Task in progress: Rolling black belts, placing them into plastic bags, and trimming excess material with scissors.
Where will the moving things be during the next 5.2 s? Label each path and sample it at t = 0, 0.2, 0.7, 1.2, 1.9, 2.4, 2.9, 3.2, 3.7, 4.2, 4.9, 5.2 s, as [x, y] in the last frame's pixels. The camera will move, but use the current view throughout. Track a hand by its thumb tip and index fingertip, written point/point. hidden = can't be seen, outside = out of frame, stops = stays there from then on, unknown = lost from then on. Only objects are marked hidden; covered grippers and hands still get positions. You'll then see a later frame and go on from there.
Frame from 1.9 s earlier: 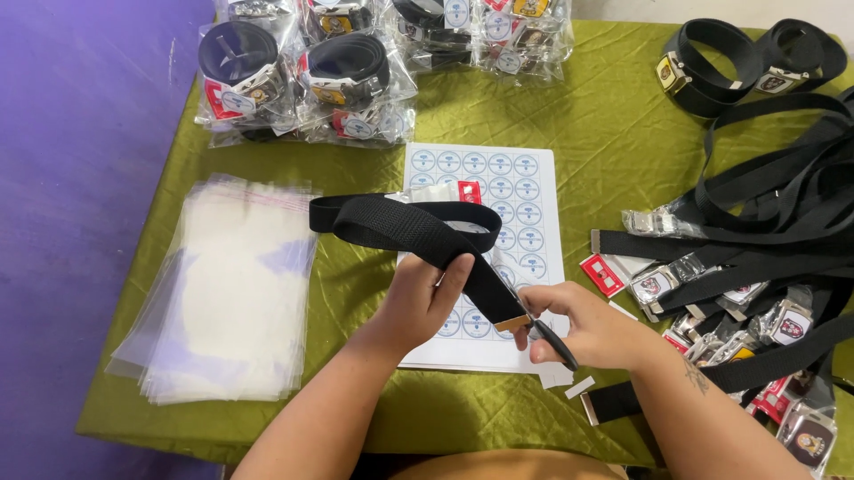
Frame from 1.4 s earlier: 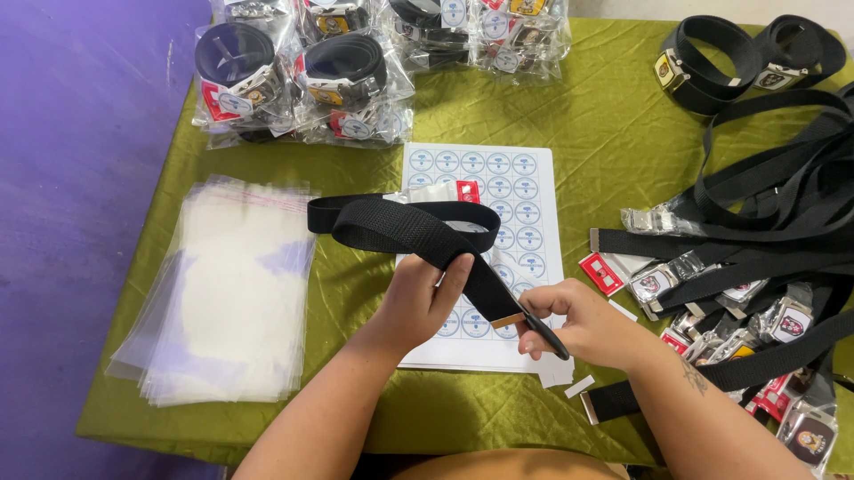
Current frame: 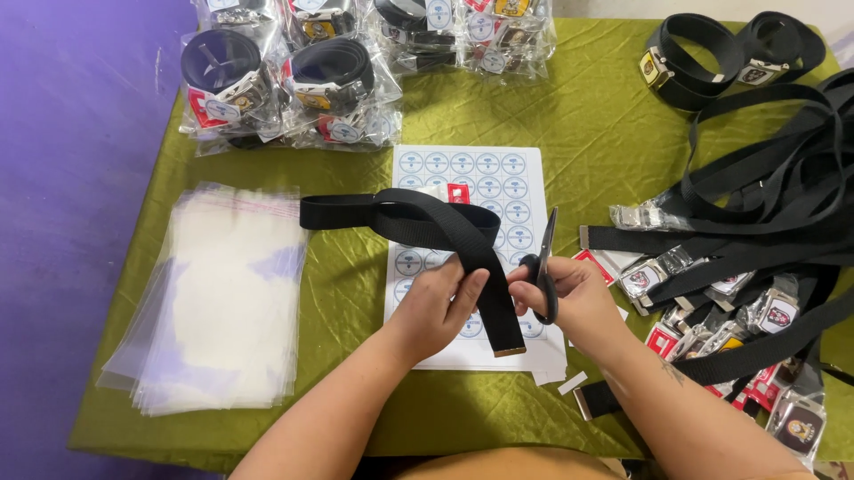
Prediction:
black-handled scissors: [543, 268] [552, 264] [551, 263] [517, 289] [519, 294] [515, 289] [517, 291] [519, 290] [518, 276] stops
left hand: [482, 273]/[475, 291] [481, 274]/[475, 295] [463, 262]/[469, 282] [436, 248]/[443, 270] [443, 254]/[451, 272] [454, 260]/[459, 275] [462, 266]/[467, 282] [455, 264]/[458, 274] [457, 257]/[462, 236] [463, 266]/[464, 247] [461, 260]/[459, 229] [460, 262]/[459, 230]
right hand: [507, 292]/[510, 282] [514, 275]/[518, 274] [517, 273]/[521, 276] [496, 326]/[524, 299] [499, 317]/[535, 313] [493, 329]/[529, 310] [499, 318]/[534, 312] [501, 310]/[528, 314] [494, 313]/[525, 293] [499, 302]/[532, 299] [495, 307]/[532, 296] [499, 303]/[535, 303]

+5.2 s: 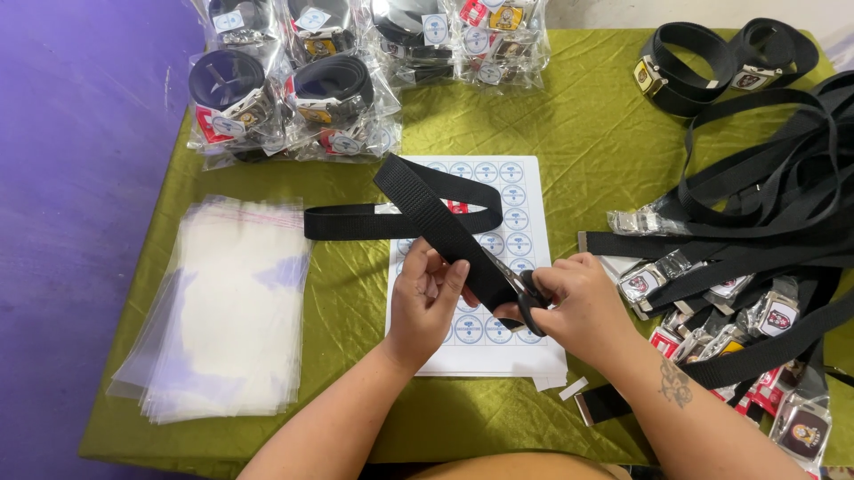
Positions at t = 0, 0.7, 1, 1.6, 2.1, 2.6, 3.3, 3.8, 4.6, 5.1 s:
black webbing belt with red-tagged buckle: [430, 217] [429, 215] [430, 216] [436, 219] [441, 220] [415, 222] [433, 225] [459, 231] [437, 226] [437, 226]
black-handled scissors: [520, 287] [523, 286] [522, 269] [528, 266] [553, 266] [571, 271] [535, 278] [550, 266] [535, 276] [520, 283]
left hand: [460, 269]/[458, 237] [432, 251]/[426, 224] [445, 260]/[434, 232] [470, 280]/[462, 245] [461, 264]/[457, 232] [391, 227]/[403, 211] [433, 243]/[435, 230] [497, 285]/[489, 249] [456, 255]/[444, 226] [460, 258]/[446, 230]
right hand: [500, 309]/[536, 309] [505, 308]/[524, 308] [505, 288]/[545, 266] [536, 271]/[556, 265] [515, 288]/[515, 268] [548, 290]/[551, 280] [511, 300]/[515, 289] [509, 280]/[516, 271] [511, 314]/[534, 284] [503, 314]/[534, 295]

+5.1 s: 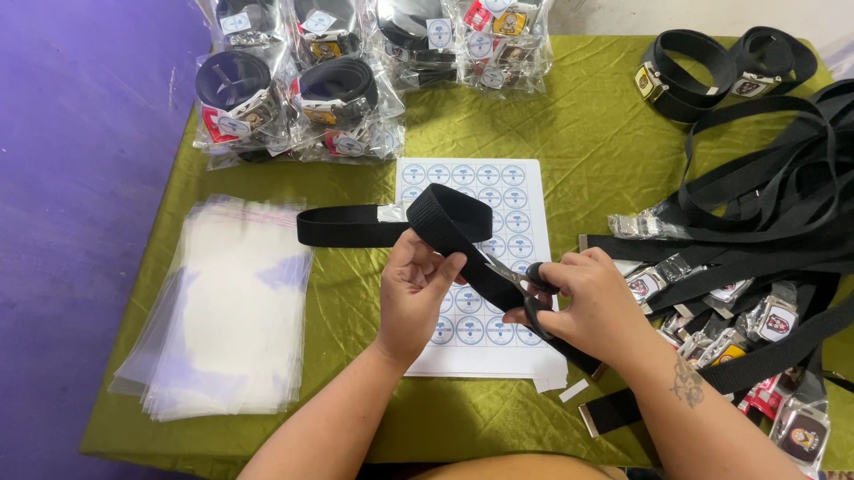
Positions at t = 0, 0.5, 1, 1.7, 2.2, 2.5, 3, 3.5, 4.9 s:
black webbing belt with red-tagged buckle: [440, 227] [440, 227] [441, 227] [449, 226] [454, 225] [455, 227] [454, 227] [453, 226] [460, 224]
black-handled scissors: [522, 284] [524, 285] [530, 280] [541, 282] [542, 268] [531, 275] [528, 280] [533, 278] [524, 278]
left hand: [463, 259]/[449, 231] [461, 259]/[450, 235] [461, 256]/[450, 233] [447, 250]/[438, 217] [472, 269]/[439, 213] [465, 267]/[432, 215] [465, 263]/[433, 212] [462, 262]/[431, 212] [475, 279]/[450, 230]
right hand: [505, 315]/[536, 296] [517, 303]/[546, 295] [508, 308]/[536, 295] [523, 307]/[525, 297] [515, 291]/[524, 271] [511, 311]/[538, 278] [526, 301]/[539, 297] [517, 300]/[545, 303] [511, 305]/[536, 296]

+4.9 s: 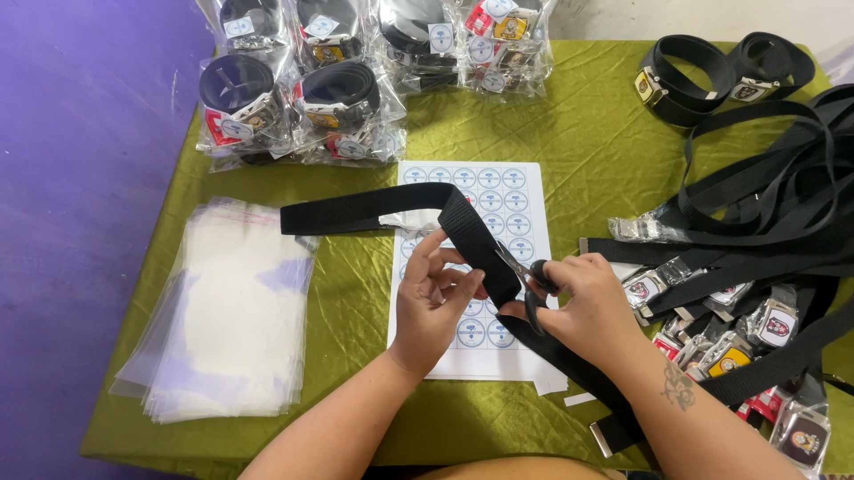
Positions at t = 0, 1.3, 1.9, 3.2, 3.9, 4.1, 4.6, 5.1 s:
black webbing belt with red-tagged buckle: [462, 227] [463, 229] [466, 250] [449, 245] stops
black-handled scissors: [526, 280] [545, 276] [528, 315] [523, 287] [523, 286] [525, 286] [527, 287] [540, 277]
left hand: [477, 281]/[452, 232] [473, 276]/[459, 236] [462, 244]/[480, 280] [479, 278]/[440, 213] [483, 278]/[459, 229] [484, 280]/[460, 234] [484, 280]/[454, 217] [480, 279]/[446, 211]
right hand: [512, 307]/[537, 298] [512, 299]/[519, 277] [511, 330]/[516, 325] [520, 317]/[533, 295] [534, 314]/[539, 292] [531, 315]/[542, 295] [535, 306]/[544, 294] [534, 303]/[548, 292]

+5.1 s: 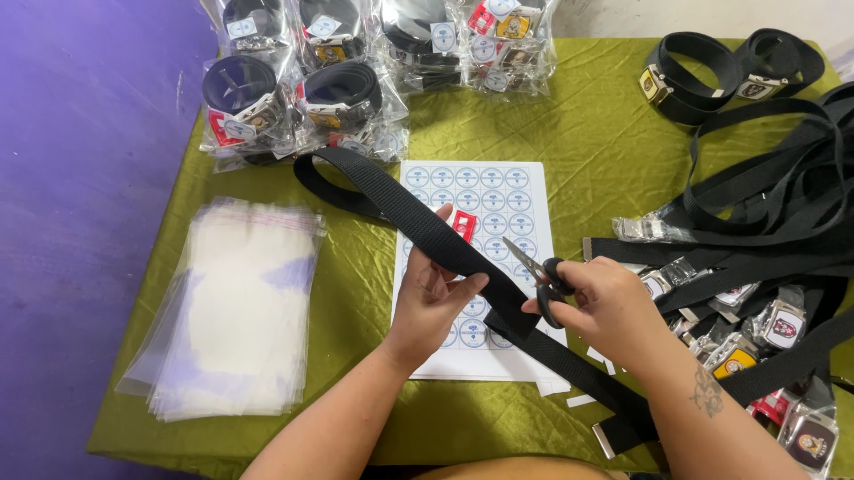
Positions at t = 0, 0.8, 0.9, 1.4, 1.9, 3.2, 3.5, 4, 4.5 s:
black-handled scissors: [542, 277] [543, 312] [543, 313] [547, 283] [544, 272] [539, 278] [532, 283] [547, 295] [538, 277]
left hand: [481, 279]/[447, 211] [480, 277]/[452, 215] [480, 277]/[452, 215] [479, 276]/[452, 216] [444, 251]/[436, 216] [473, 269]/[460, 237] [465, 266]/[447, 226] [401, 234]/[407, 207] [447, 252]/[421, 206]
right hand: [536, 303]/[550, 292] [530, 341]/[539, 340] [527, 342]/[540, 343] [531, 315]/[534, 319] [530, 300]/[535, 297] [524, 308]/[538, 306] [517, 323]/[538, 297] [537, 321]/[538, 316] [529, 300]/[548, 286]

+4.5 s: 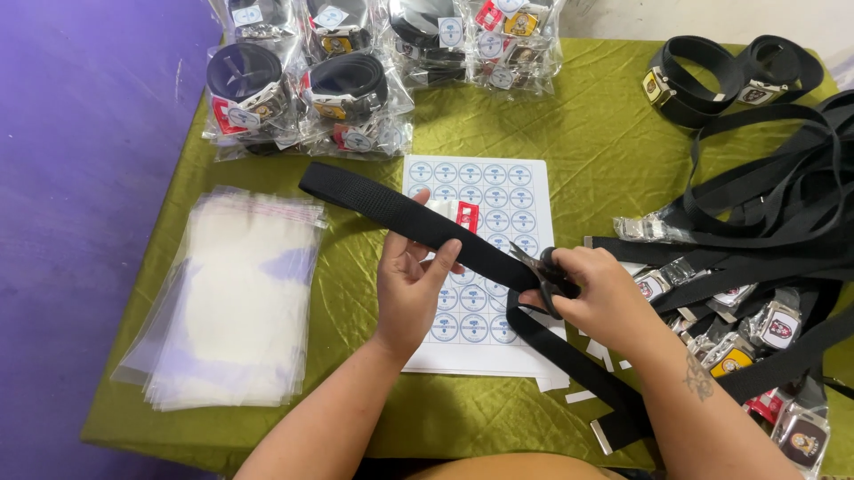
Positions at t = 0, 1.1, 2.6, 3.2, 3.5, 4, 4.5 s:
black-handled scissors: [540, 273] [540, 283] [536, 275] [530, 293] stops
left hand: [452, 245]/[427, 198] [472, 267]/[448, 213] [440, 247]/[445, 214] [456, 264]/[465, 233] [461, 264]/[468, 229] [461, 263]/[468, 225] [472, 268]/[481, 229]
right hand: [531, 296]/[549, 283] [543, 305]/[565, 295] [513, 307]/[539, 284] [511, 331]/[541, 311] [519, 330]/[546, 317] [518, 332]/[543, 314] [514, 329]/[545, 325]

